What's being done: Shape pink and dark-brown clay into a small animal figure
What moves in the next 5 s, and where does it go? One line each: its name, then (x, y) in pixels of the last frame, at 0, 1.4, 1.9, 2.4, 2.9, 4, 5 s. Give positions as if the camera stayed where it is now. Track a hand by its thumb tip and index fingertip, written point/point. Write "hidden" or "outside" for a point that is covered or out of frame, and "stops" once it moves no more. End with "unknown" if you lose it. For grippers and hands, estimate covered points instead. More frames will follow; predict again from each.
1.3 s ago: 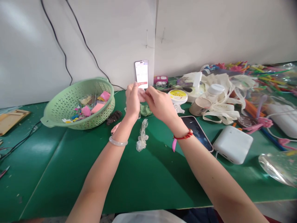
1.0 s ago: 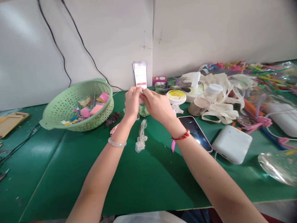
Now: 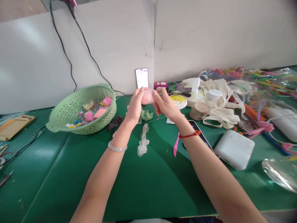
large pink clay lump: (148, 97) (152, 99) (151, 100) (149, 102) (152, 100) (148, 103) (150, 98)
left hand: (143, 83)/(149, 90) (151, 90)/(144, 104) (153, 89)/(141, 105) (151, 89)/(145, 102) (157, 95)/(149, 102) (152, 90)/(141, 103) (147, 88)/(145, 100)
right hand: (151, 90)/(155, 97) (159, 86)/(159, 100) (158, 88)/(159, 101) (155, 90)/(157, 102) (158, 88)/(157, 101) (153, 90)/(155, 104) (157, 87)/(157, 99)

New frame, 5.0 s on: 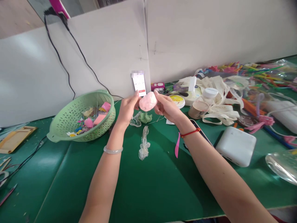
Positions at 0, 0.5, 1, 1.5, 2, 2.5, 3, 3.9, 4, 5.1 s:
large pink clay lump: (148, 102) (147, 103) (149, 101) (150, 99) (151, 96) (151, 95) (149, 97) (144, 98) (144, 99) (144, 103)
left hand: (143, 92)/(142, 104) (145, 93)/(140, 107) (144, 93)/(143, 105) (146, 94)/(146, 103) (148, 94)/(149, 100) (150, 98)/(149, 100) (153, 106)/(147, 105) (153, 110)/(146, 90) (153, 109)/(146, 91) (149, 111)/(149, 95)
right hand: (154, 90)/(154, 102) (153, 91)/(154, 104) (154, 90)/(156, 102) (155, 88)/(158, 100) (159, 85)/(158, 99) (159, 85)/(156, 99) (155, 86)/(156, 100) (152, 90)/(151, 100) (152, 90)/(151, 100) (150, 96)/(152, 105)

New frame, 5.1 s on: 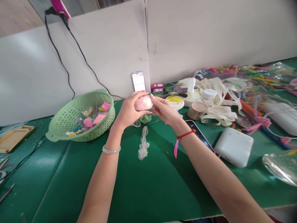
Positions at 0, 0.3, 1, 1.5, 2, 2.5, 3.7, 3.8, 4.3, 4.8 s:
right hand: (150, 96)/(151, 105) (149, 94)/(151, 105) (151, 98)/(153, 107) (153, 98)/(153, 107) (154, 93)/(154, 100) (149, 97)/(155, 99) (149, 96)/(152, 100) stops

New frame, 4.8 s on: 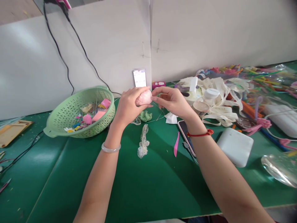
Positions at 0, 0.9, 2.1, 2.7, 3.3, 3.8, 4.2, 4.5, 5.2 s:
large pink clay lump: (144, 98) (145, 99) (154, 148) stops
dark-brown clay lump: (110, 127) (110, 127) (110, 127) (110, 127) (128, 116) (138, 123) (135, 126) (136, 125) (151, 117)
left hand: (150, 105)/(150, 89) (153, 106)/(148, 83) (139, 127)/(143, 128) (134, 125)/(135, 135) (126, 122)/(120, 116) (135, 124)/(135, 133) (137, 128)/(136, 135) (139, 127)/(138, 137) (133, 123)/(134, 133)
right hand: (150, 98)/(152, 98) (159, 92)/(159, 101) (151, 139)/(156, 139) (123, 120)/(125, 118) (132, 117)/(140, 115) (142, 131)/(139, 123) (142, 127)/(139, 129) (142, 126)/(139, 129) (150, 94)/(156, 108)

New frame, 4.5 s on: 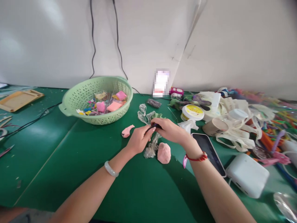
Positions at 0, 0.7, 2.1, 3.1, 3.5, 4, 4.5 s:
dark-brown clay lump: (156, 125) (179, 121) (133, 118) stops
small dark-brown clay piece: hidden hidden hidden hidden (159, 122) (160, 123) (168, 120)
left hand: (155, 128)/(151, 137) (152, 122)/(148, 133) (150, 122)/(148, 130) (165, 119)/(160, 130) (160, 114)/(164, 127) (162, 115)/(164, 130) (161, 114)/(165, 128)
right hand: (157, 128)/(153, 129) (179, 97)/(178, 113) (130, 106)/(133, 104) (165, 119)/(163, 130) (158, 126)/(159, 116) (160, 127)/(158, 122) (167, 121)/(166, 119)

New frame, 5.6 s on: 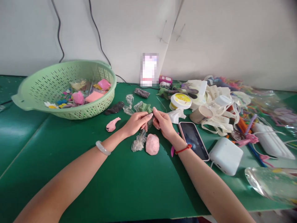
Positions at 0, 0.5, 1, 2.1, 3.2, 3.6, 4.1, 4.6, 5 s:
small dark-brown clay piece: (152, 113) hidden hidden hidden (149, 117) (146, 119) hidden hidden hidden
left hand: (155, 114)/(144, 123) (146, 108)/(144, 116) (116, 107)/(121, 99) (148, 117)/(154, 110) (148, 115)/(153, 117) (153, 121)/(153, 119) (148, 119)/(150, 120) unknown
right hand: (154, 106)/(155, 120) (158, 105)/(153, 109) (156, 108)/(152, 107) (157, 107)/(143, 116) (151, 115)/(150, 123) (148, 114)/(148, 125) (148, 116)/(148, 125) (151, 111)/(150, 118) (153, 111)/(147, 116)

